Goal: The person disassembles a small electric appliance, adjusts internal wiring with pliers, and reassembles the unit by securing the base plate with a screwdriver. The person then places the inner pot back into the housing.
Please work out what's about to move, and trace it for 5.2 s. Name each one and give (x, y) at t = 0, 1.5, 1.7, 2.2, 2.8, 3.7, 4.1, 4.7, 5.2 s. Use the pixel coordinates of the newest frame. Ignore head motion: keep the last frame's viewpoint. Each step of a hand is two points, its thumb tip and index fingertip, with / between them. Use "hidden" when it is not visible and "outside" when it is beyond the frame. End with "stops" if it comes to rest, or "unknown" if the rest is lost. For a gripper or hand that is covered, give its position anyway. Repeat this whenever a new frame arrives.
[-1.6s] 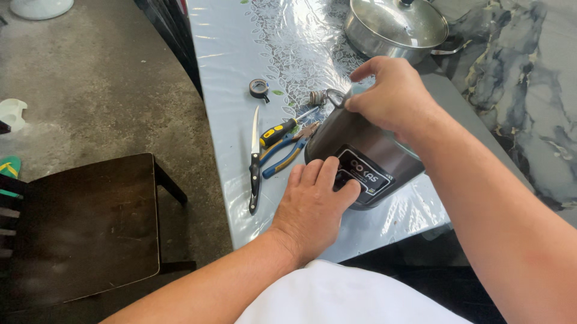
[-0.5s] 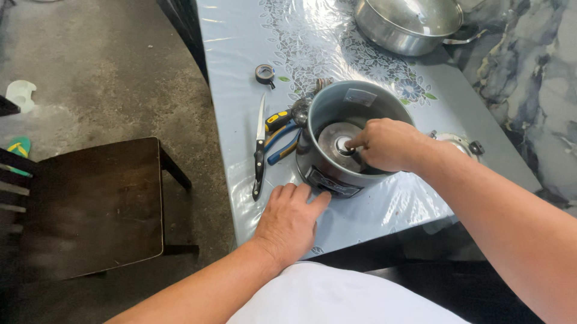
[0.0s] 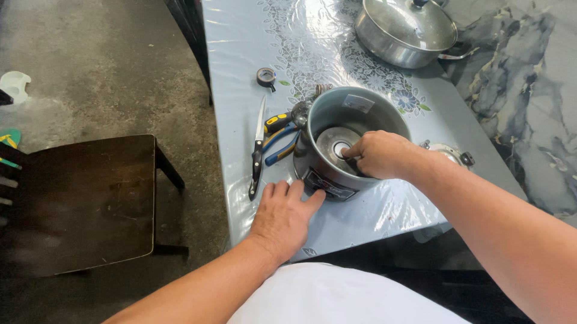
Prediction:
right hand: (364, 161)/(340, 156) (363, 158)/(342, 154) (360, 156)/(344, 152) (362, 158)/(343, 155) (361, 155)/(344, 151) (360, 155)/(341, 153) (359, 152)/(343, 149) (361, 152)/(346, 150) (362, 139)/(353, 132)

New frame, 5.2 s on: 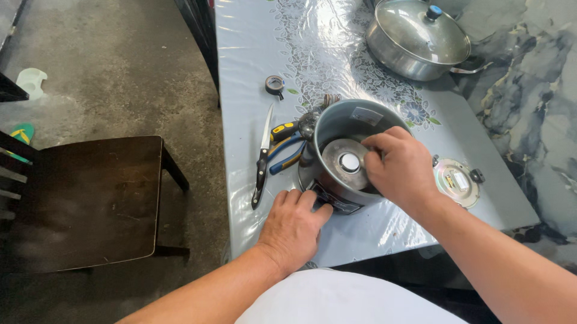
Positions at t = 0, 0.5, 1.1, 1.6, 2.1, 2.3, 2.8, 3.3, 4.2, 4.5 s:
dark gray rice cooker housing: (358, 156) (358, 156) (358, 156) (358, 156) (370, 168) (377, 171) (373, 169) (388, 169) (364, 187) (355, 189)
round metal base plate with black feet: (455, 183) (455, 183) (455, 183) (455, 183) (455, 183) (455, 183) (456, 184) (492, 132) (491, 124) (405, 167)
left hand: (313, 228)/(326, 213) (312, 227)/(324, 211) (308, 225)/(324, 214) (310, 222)/(324, 207) (313, 145)/(296, 127) (320, 152)/(307, 135) (310, 145)/(288, 127) (369, 200)/(367, 170) (305, 163)/(319, 166) (297, 167)/(307, 172)
right hand: (370, 155)/(362, 147) (367, 177)/(350, 169) (370, 168)/(358, 159) (367, 168)/(356, 160) (412, 179)/(424, 140) (437, 165)/(454, 141) (436, 207)/(450, 210) (469, 166)/(467, 173) (469, 172)/(469, 170) (423, 203)/(428, 194)

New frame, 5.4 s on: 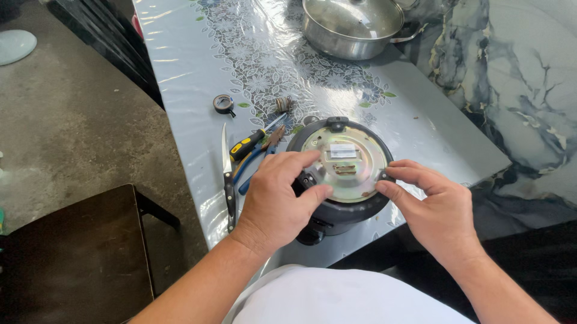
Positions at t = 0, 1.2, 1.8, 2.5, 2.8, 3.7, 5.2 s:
left hand: (327, 191)/(318, 157) (319, 195)/(311, 176) (325, 198)/(316, 178) (285, 149)/(282, 157) (312, 153)/(300, 149) (249, 161)/(251, 159) (296, 144)/(292, 119)
right hand: (382, 186)/(388, 170) (377, 175)/(381, 159) (382, 174)/(386, 159) (390, 156)/(397, 154) (371, 163)/(373, 173) (347, 144)/(359, 117) (355, 134)/(363, 117)

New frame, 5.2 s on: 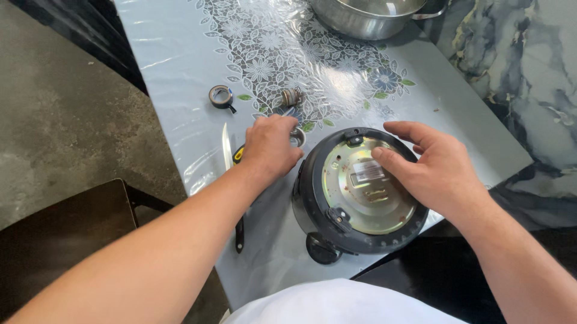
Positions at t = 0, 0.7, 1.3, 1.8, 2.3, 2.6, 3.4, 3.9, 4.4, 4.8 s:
dark gray rice cooker housing: (359, 193) (358, 198) (358, 202) (443, 92) (411, 179) (399, 180) (364, 160) stops
round metal base plate with black feet: (370, 183) (367, 183) (363, 186) (465, 56) (424, 162) (414, 164) (375, 145) stops
black and yellow screwdriver: (242, 154) (242, 154) (242, 154) (242, 154) (242, 154) (242, 154) (267, 122) (314, 51) (405, 103) (411, 105)
black-handled kitchen knife: (230, 168) (230, 168) (230, 168) (230, 168) (230, 168) (230, 168) (232, 226) (243, 220) stops
left hand: (302, 151)/(297, 121) (229, 167)/(223, 156) (318, 193)/(308, 182) (400, 48)/(379, 73) (378, 154)/(364, 168) (348, 135)/(336, 149) (278, 120)/(263, 121) outside/(270, 23) (391, 53)/(337, 83) (391, 52)/(342, 80)
right hand: (376, 153)/(384, 129) (381, 168)/(398, 136) (393, 193)/(393, 178) (501, 77)/(492, 71) (448, 176)/(451, 161) (440, 180)/(438, 169) (420, 188)/(421, 162) (397, 154)/(423, 115) (364, 155)/(391, 117) (364, 154)/(389, 116)

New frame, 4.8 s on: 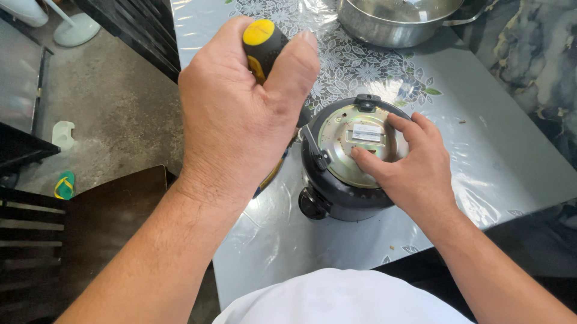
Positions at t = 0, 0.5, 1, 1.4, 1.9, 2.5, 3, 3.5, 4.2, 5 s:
round metal base plate with black feet: (365, 144) (365, 144) (365, 144) (368, 143) (335, 76) (274, 99) (279, 89) (281, 87) (283, 83) (283, 75)
black and yellow screwdriver: (278, 76) (322, 43) (318, 130) (317, 154) (276, 103) (239, 132) (242, 121) (245, 118) (247, 115) (251, 111)
left hand: (312, 40)/(282, 68) (380, 45)/(309, 8) outside (336, 176)/(322, 149) (306, 116)/(291, 96) (264, 135)/(245, 121) (269, 125)/(249, 112) (270, 123)/(249, 110) (273, 120)/(251, 107) (274, 112)/(254, 103)
right hand: (358, 155)/(392, 119) (357, 154)/(393, 118) (389, 173)/(414, 139) (401, 174)/(420, 150) (408, 106)/(431, 79) (397, 167)/(403, 158) (395, 170)/(389, 161) (391, 184)/(371, 179) (366, 179)/(349, 168) (348, 195)/(339, 184)

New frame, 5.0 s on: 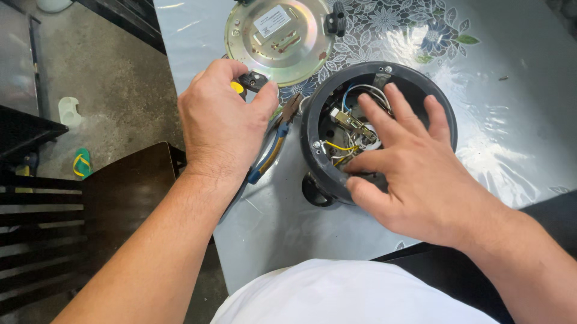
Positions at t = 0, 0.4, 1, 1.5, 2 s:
round metal base plate with black feet: (279, 34) (283, 32) (344, 52) (383, 112) (385, 115)
black and yellow screwdriver: (237, 88) (240, 86) (271, 97) (315, 136) (313, 132)
left hand: (270, 84)/(245, 73) (273, 83)/(249, 71) (308, 106)/(286, 84) (342, 154)/(328, 121) (344, 151)/(325, 121)
right hand: (361, 180)/(350, 166) (382, 150)/(363, 131) (440, 102)/(438, 65) (439, 158)/(452, 122) (434, 160)/(454, 130)

